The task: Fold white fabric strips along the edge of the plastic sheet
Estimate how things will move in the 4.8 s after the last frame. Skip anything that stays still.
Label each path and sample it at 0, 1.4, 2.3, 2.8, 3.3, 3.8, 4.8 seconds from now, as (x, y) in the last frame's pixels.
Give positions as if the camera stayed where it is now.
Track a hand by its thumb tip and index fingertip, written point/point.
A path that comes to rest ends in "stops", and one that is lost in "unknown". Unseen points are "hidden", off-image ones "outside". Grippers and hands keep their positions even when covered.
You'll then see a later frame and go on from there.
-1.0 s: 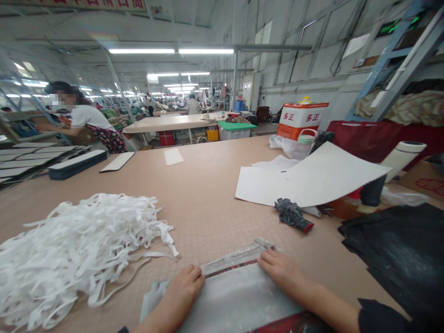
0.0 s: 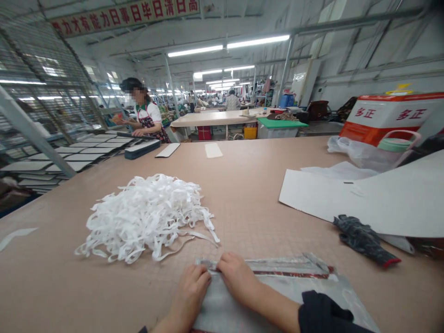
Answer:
grey-backed red patterned sheet: (271, 298) (268, 300) (260, 302) (260, 303) (259, 302) (256, 304) (290, 320)
left hand: (209, 278)/(212, 279) (201, 278)/(202, 268) (204, 274)/(208, 276) (201, 279)/(209, 274) (202, 279)/(210, 271) (204, 274)/(213, 270) (234, 308)/(236, 315)
right hand: (221, 271)/(218, 275) (230, 274)/(225, 275) (211, 265)/(203, 268) (208, 262)/(208, 268) (210, 261)/(207, 263) (212, 259)/(207, 261) (340, 325)/(325, 311)

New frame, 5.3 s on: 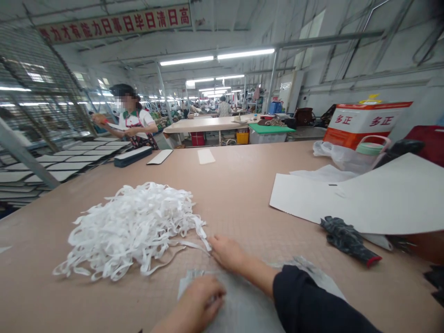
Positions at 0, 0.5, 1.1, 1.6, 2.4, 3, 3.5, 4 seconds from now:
white fabric strip: (203, 238) (262, 218) (255, 248) (233, 269) (245, 278) (242, 278) (250, 275) (257, 274)
left hand: (219, 299)/(226, 296) (179, 232)/(179, 217) (236, 256)/(244, 267) (210, 271)/(209, 279) (199, 281)/(202, 283) (198, 280)/(205, 278) (220, 290)/(229, 283) (264, 286)/(274, 283)
right hand: (216, 252)/(211, 247) (291, 223)/(293, 231) (249, 273)/(235, 267) (251, 265)/(251, 272) (287, 273)/(290, 281) (290, 274)/(290, 280) (288, 272)/(288, 276) (326, 271)/(326, 277)

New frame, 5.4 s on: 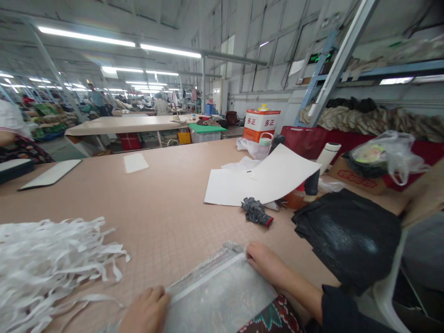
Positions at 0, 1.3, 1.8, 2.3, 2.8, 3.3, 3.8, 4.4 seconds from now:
grey-backed red patterned sheet: (208, 298) (235, 279) (232, 280) (234, 285) (206, 303) outside outside outside
white fabric strip: (191, 288) (196, 278) (195, 280) (192, 283) hidden hidden hidden hidden
left hand: (170, 301)/(180, 300) (236, 260)/(241, 253) (236, 259)/(241, 252) (230, 260)/(235, 259) (181, 299)/(191, 294) outside outside outside
right hand: (253, 257)/(249, 260) (244, 247)/(242, 248) (241, 245)/(240, 243) (242, 258)/(233, 259) (243, 268)/(232, 266) (237, 271)/(230, 277) outside outside

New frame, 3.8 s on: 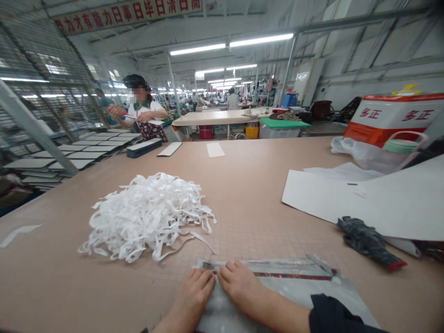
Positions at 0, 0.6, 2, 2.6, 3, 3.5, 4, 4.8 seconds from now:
left hand: (214, 285)/(218, 280) (204, 277)/(205, 266) (205, 279)/(211, 273) (205, 277)/(212, 272) (203, 279)/(212, 272) (205, 276)/(212, 267) (204, 277)/(211, 269) (209, 272)/(214, 268)
right hand: (222, 288)/(219, 282) (218, 278)/(214, 278) (212, 264)/(211, 269) (213, 260)/(209, 261) (214, 271)/(212, 273) (220, 272)/(216, 274) (218, 281)/(216, 280) (258, 286)/(253, 285)

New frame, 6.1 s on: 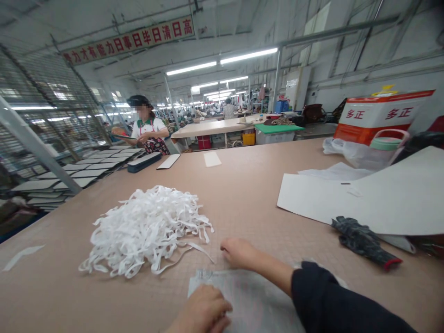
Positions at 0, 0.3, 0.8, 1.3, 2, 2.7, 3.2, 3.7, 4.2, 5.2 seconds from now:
white fabric strip: (198, 248) (196, 247) (266, 235) (256, 243) (264, 280) (266, 277) (267, 277) (264, 275) (264, 272) (261, 273)
left hand: (224, 320)/(230, 318) (182, 235)/(187, 223) (166, 228)/(169, 216) (251, 262)/(254, 247) (210, 285)/(211, 290) (207, 280)/(210, 286) (204, 283)/(206, 287) (209, 290)/(222, 279) (225, 285)/(234, 288) (272, 281)/(283, 273)
right hand: (226, 254)/(223, 255) (204, 242)/(203, 242) (308, 247)/(314, 248) (266, 276)/(261, 271) (321, 286)/(324, 290) (326, 280)/(326, 281) (326, 280)/(326, 281) (325, 276)/(326, 282) (328, 271)/(326, 273) (328, 274)/(322, 273)

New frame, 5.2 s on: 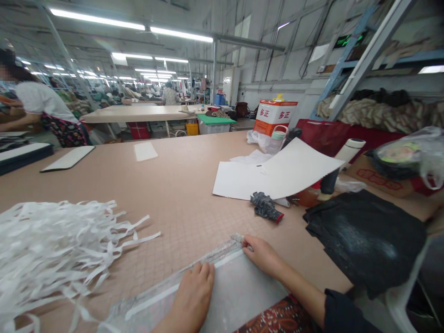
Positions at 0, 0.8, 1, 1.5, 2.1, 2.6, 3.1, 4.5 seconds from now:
grey-backed red patterned sheet: (219, 291) (219, 291) (219, 291) (219, 291) (219, 291) (219, 291) (234, 278) (239, 273)
white fabric strip: (191, 279) (190, 278) (191, 276) (188, 280) (188, 282) (200, 271) (199, 269) (207, 265)
left hand: (203, 280)/(215, 265) (202, 284)/(215, 269) (202, 284)/(215, 269) (203, 286)/(214, 269) outside/(148, 313) (197, 281)/(202, 280) (246, 248)/(242, 249) (241, 252)/(247, 244)
right hand: (247, 249)/(243, 250) (253, 247)/(250, 247) (253, 247)/(248, 246) (237, 263)/(231, 266) (252, 261)/(244, 265) (258, 251)/(255, 254) (256, 246)/(253, 240) (248, 238)/(246, 237)

